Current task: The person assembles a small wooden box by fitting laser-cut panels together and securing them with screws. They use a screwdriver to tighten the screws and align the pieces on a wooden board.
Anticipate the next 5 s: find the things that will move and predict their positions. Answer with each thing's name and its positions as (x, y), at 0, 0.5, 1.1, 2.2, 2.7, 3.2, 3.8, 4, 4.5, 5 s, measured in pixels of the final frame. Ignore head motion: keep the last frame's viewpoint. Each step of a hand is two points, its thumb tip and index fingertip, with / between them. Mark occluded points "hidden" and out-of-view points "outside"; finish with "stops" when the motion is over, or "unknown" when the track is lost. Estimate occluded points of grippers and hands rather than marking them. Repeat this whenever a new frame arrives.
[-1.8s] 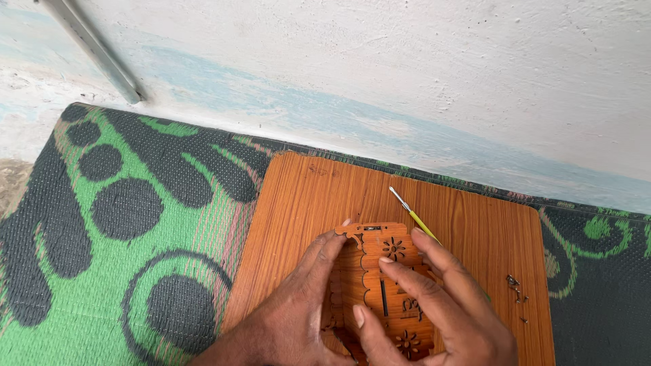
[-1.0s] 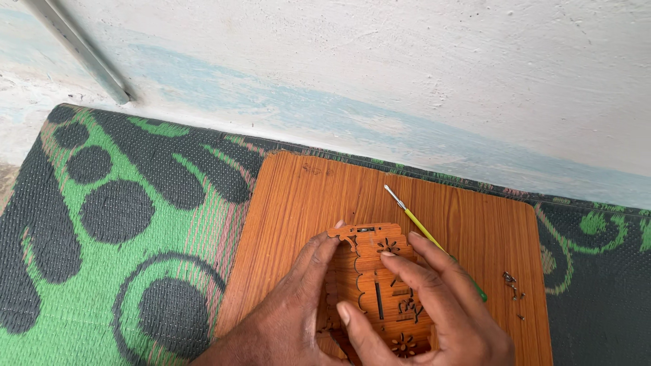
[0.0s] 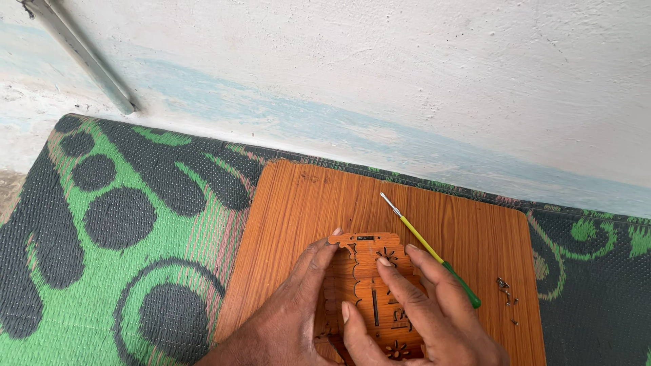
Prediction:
carved wooden panel with lettering and flower cutouts: (391, 303) (392, 304) (392, 306) (401, 309) (399, 306) (400, 307) (405, 308) (401, 307) (407, 310) (426, 306)
partly assembled wooden box body: (341, 295) (343, 294) (342, 296) (347, 301) (346, 299) (347, 300) (350, 303) (347, 301) (351, 303) (354, 306)
left hand: (351, 359)/(321, 246) (352, 359)/(321, 247) (358, 358)/(328, 244) (358, 365)/(333, 241) (354, 362)/(333, 239) outside/(335, 241) outside/(331, 245) outside/(336, 242) stops
right hand: (360, 315)/(390, 272) (363, 313)/(394, 274) (362, 314)/(391, 272) (378, 322)/(397, 272) (369, 318)/(396, 271) (369, 320)/(397, 271) (373, 320)/(402, 271) (368, 324)/(398, 271) (375, 322)/(403, 274) (398, 315)/(419, 270)

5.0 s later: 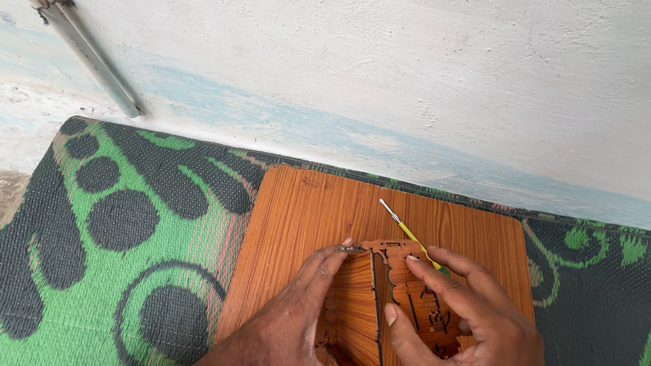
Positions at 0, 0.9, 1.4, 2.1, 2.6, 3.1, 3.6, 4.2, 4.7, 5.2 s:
carved wooden panel with lettering and flower cutouts: (423, 307) (413, 319) (410, 321) (404, 315) (402, 315) (400, 319) (399, 316) (395, 316) (397, 310) (397, 316)
left hand: outside/(338, 245) (353, 352)/(341, 251) (351, 354)/(344, 249) outside/(337, 253) outside/(341, 250) outside/(340, 253) outside/(337, 250) outside/(339, 248) (352, 328)/(339, 250) (364, 311)/(361, 250)
right hand: (396, 316)/(417, 272) (389, 326)/(405, 280) (396, 333)/(404, 285) (373, 337)/(399, 274) (355, 328)/(375, 265) (354, 329)/(379, 268) (375, 342)/(383, 267) (405, 318)/(409, 254) (411, 311)/(419, 252) (408, 311)/(411, 251)

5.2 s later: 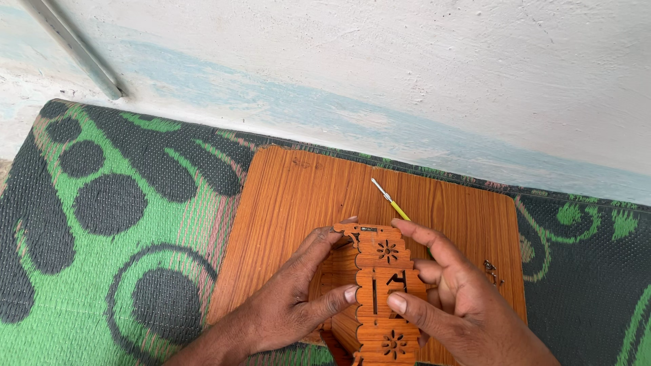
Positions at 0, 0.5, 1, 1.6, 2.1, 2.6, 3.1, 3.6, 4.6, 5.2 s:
partly assembled wooden box body: (341, 280) (339, 279) (335, 292) (335, 295) (336, 296) (337, 295) (339, 283) (337, 278) (335, 305) (331, 318)
left hand: (353, 289)/(351, 229) (354, 287)/(351, 226) (335, 323)/(332, 218) (335, 365)/(333, 223) (339, 362)/(338, 224) (339, 364)/(335, 227) (347, 296)/(338, 229) (347, 289)/(344, 235) (352, 255)/(357, 223) (366, 249)/(370, 230)
right hand: (398, 287)/(401, 228) (394, 291)/(395, 229) (387, 292)/(391, 230) (388, 295)/(392, 231) (391, 296)/(391, 232) (391, 299)/(388, 229) (390, 297)/(387, 227) (390, 298)/(388, 227) (386, 298)/(386, 223) (394, 296)/(406, 226)

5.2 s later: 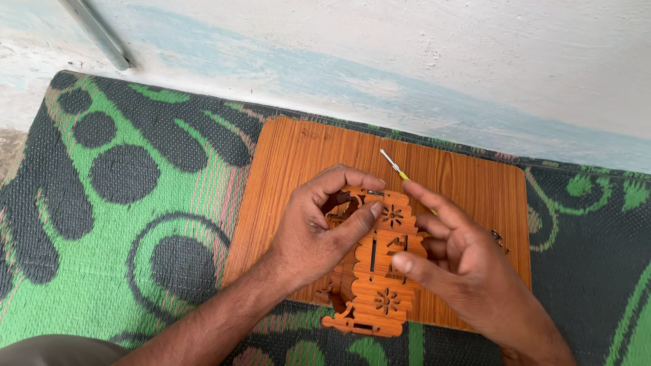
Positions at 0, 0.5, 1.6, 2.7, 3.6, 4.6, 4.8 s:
carved wooden panel with lettering and flower cutouts: (384, 257) (385, 255) (393, 255) (396, 258) (394, 260) (382, 236) (376, 232)
partly assembled wooden box body: (342, 274) (338, 278) (345, 276) (351, 235) (351, 234) (330, 246) (327, 249)
left hand: (376, 208)/(380, 190) (375, 206)/(379, 189) (381, 210)/(381, 189) (387, 243)/(391, 200) (385, 247)/(391, 201) (362, 234)/(336, 207) (363, 235)/(333, 210)
right hand: (402, 253)/(414, 190) (365, 325)/(433, 263) (376, 333)/(389, 310) (383, 329)/(395, 300) (374, 322)/(381, 300) (363, 330)/(421, 297) (374, 307)/(424, 280)

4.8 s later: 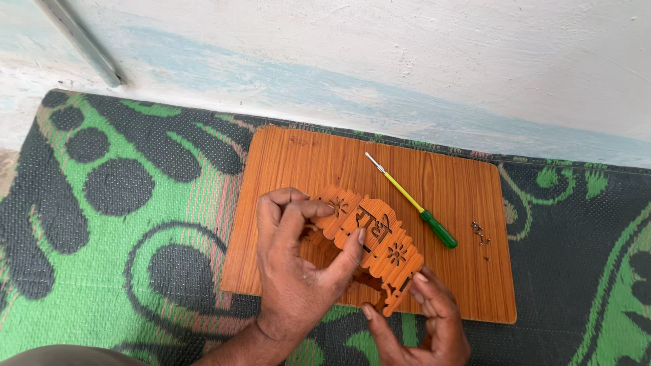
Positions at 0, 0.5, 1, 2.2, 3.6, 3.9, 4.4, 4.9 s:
carved wooden panel with lettering and flower cutouts: (368, 232) (363, 237) (357, 244) (359, 249) (365, 240) (356, 240) stops
partly assembled wooden box body: (323, 251) (367, 288) (344, 285) (365, 289) (368, 283) (351, 280) (349, 276) (345, 275)
left hand: (356, 235)/(327, 213) (347, 259)/(353, 220) (374, 284)/(360, 224) (409, 310)/(369, 199) (355, 238)/(352, 191) (332, 223)/(337, 183) (333, 226)/(344, 182) (335, 224)/(321, 172)
right hand: (371, 304)/(417, 275) (388, 308)/(418, 267) (385, 320)/(423, 265) (395, 318)/(415, 273) (416, 285)/(419, 272) (411, 283)/(413, 266) (412, 279)/(410, 266) (403, 282)/(410, 271)

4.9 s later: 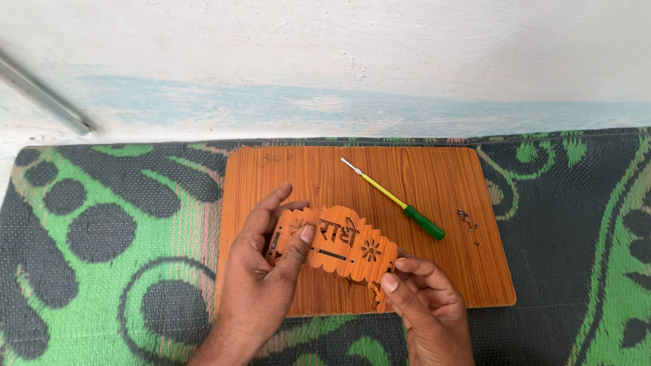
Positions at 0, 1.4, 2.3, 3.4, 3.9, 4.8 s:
carved wooden panel with lettering and flower cutouts: (334, 242) (336, 230) (328, 226) (319, 223) (308, 214) (304, 217)
partly assembled wooden box body: (328, 282) (327, 270) (319, 266) (343, 245) (331, 236) (330, 236)
left hand: (306, 234)/(288, 186) (358, 290)/(372, 249) (351, 299)/(368, 253) (313, 252)/(321, 221) (294, 231)/(310, 213) (304, 226)/(309, 212)
right hand: (390, 280)/(395, 268) (377, 307)/(391, 264) (355, 304)/(379, 257) (338, 275)/(343, 249) (326, 263)/(330, 233) (324, 264)/(327, 230)

